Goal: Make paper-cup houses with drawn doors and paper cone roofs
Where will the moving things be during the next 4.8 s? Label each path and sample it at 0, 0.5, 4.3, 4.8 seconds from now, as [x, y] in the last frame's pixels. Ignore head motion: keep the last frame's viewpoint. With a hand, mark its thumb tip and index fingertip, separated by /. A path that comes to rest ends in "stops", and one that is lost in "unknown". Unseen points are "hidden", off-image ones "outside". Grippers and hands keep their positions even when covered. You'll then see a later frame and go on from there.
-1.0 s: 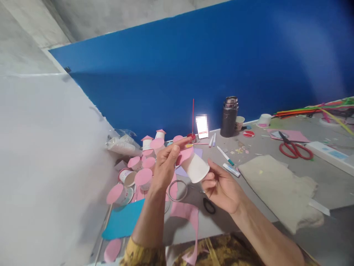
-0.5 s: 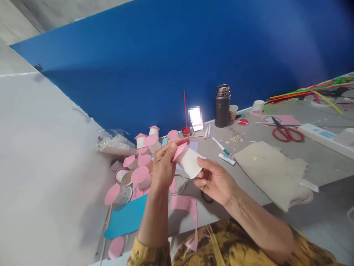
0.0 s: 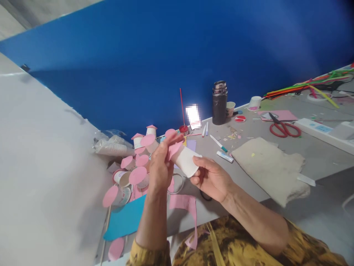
paper-cup house with pink roof: [185, 159] [180, 149] hidden [119, 159]
left hand: [163, 140]/[173, 134] [185, 161]/[183, 148] unknown
right hand: [193, 157]/[194, 161] [181, 165]/[182, 162] unknown

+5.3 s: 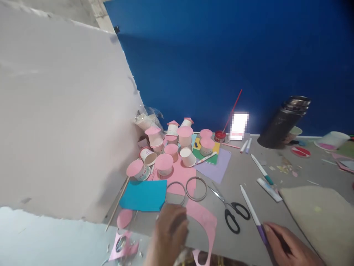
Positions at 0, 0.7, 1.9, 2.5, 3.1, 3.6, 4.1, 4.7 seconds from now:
plain white paper cup: [188, 157] [188, 157] [188, 157] [189, 153] [234, 195] [212, 161] [219, 173] [237, 224]
pink paper offcut: [202, 218] [202, 212] outside hidden hidden hidden hidden hidden
left hand: [183, 219]/[186, 212] [206, 250]/[220, 237] outside [194, 152]/[186, 143] [244, 193]/[238, 172] [223, 161]/[222, 158] [225, 165]/[224, 164] [233, 215]/[254, 223]
right hand: [265, 230]/[263, 227] [270, 231]/[266, 228] [269, 230]/[266, 227] [270, 232]/[265, 230] [249, 210]/[245, 193] [265, 152]/[258, 150] [253, 165]/[263, 165] [220, 161]/[219, 162]

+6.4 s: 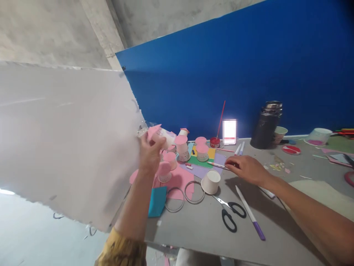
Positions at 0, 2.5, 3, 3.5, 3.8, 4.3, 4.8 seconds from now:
paper-cup house with pink roof: [162, 137] hidden hidden [194, 160] [205, 160] stops
white marker with teal end: hidden [322, 134] [312, 137] [336, 126] [281, 143] [243, 165] [245, 163]
right hand: [226, 164]/[225, 167] [304, 132]/[309, 133] [303, 134]/[307, 134] [326, 118]/[326, 120] [275, 136]/[275, 141] [229, 165]/[228, 167] [231, 163]/[231, 167]

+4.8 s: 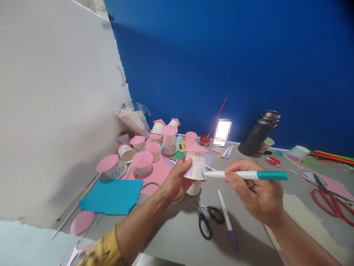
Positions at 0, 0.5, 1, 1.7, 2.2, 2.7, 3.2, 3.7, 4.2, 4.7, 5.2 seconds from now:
paper-cup house with pink roof: [195, 163] [196, 162] [196, 164] [198, 163] [197, 165] [196, 168] [196, 168] [198, 165] [199, 167] [198, 169] [201, 168]
white marker with teal end: [246, 175] [247, 175] [251, 175] [254, 169] [250, 173] [248, 182] [255, 175] [254, 178] [251, 180] [246, 180] [258, 175]
left hand: [191, 157]/[199, 158] [191, 156]/[205, 159] [190, 157]/[206, 161] [192, 157]/[205, 157] [193, 160]/[198, 160] [192, 162]/[203, 161] [190, 163]/[203, 160] [193, 159]/[201, 158] [196, 162]/[206, 163] [193, 163]/[207, 164] [196, 161]/[208, 160]
right hand: [228, 172]/[227, 176] [231, 171]/[230, 178] [232, 173]/[231, 178] [239, 166]/[236, 171] [236, 171]/[234, 176] [234, 177]/[234, 181] [238, 174]/[240, 180] [239, 173]/[239, 175] [236, 176]/[235, 180] [234, 177]/[235, 183] [243, 170]/[243, 176]

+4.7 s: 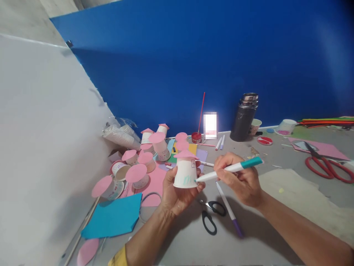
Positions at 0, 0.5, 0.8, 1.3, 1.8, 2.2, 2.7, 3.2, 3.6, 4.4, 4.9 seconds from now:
paper-cup house with pink roof: [186, 170] [191, 168] [191, 170] [182, 166] [172, 150] [168, 151] [171, 152] [171, 151] [172, 152] [175, 153] [175, 153]
white marker with teal end: [229, 170] [238, 162] [237, 167] [242, 139] [225, 164] stops
red paintbrush: [201, 114] [201, 114] [201, 114] [201, 114] [201, 114] [200, 114] [201, 119] [210, 120] [239, 133] [227, 141] [228, 140]
left hand: [179, 166]/[195, 162] [183, 163]/[197, 158] [184, 164]/[195, 159] [173, 161]/[183, 153] [166, 147]/[170, 137] [166, 148]/[168, 142] [168, 148]/[171, 143] [167, 148]/[170, 142] [166, 147]/[174, 143] [168, 149]/[179, 146] [167, 149]/[181, 146]
right hand: [218, 170]/[220, 175] [225, 161]/[226, 166] [222, 168]/[223, 173] [233, 141]/[230, 139] [222, 152]/[221, 148] [200, 108]/[203, 105] [196, 120]/[198, 116] [206, 116]/[206, 114] [233, 127]/[231, 134] [228, 138]/[226, 142] [228, 137]/[227, 142]

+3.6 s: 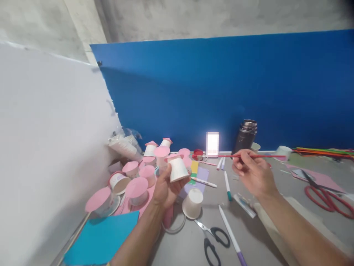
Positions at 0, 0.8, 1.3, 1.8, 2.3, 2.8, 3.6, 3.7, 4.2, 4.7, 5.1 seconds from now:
paper-cup house with pink roof: [178, 168] [181, 169] [181, 169] [181, 171] stops
red paintbrush: [246, 157] [237, 159] [241, 159] [242, 160] [239, 162] [235, 165] [236, 168] [236, 168] [236, 168] [235, 172] [235, 172]
left hand: [172, 162]/[180, 159] [174, 165]/[185, 162] [173, 164]/[187, 162] [175, 165]/[185, 161] [178, 165]/[185, 163] [179, 167]/[185, 167] [178, 166]/[184, 163] [178, 166]/[185, 163] [179, 167]/[184, 164] stops
right hand: [240, 150]/[236, 156] [235, 159]/[232, 163] [236, 159]/[233, 163] [238, 158]/[235, 162] [236, 160]/[234, 164] [235, 162]/[231, 166] [235, 164]/[232, 167] [237, 163]/[233, 166] [237, 162]/[234, 165] [235, 164]/[233, 167] [235, 164]/[233, 167]

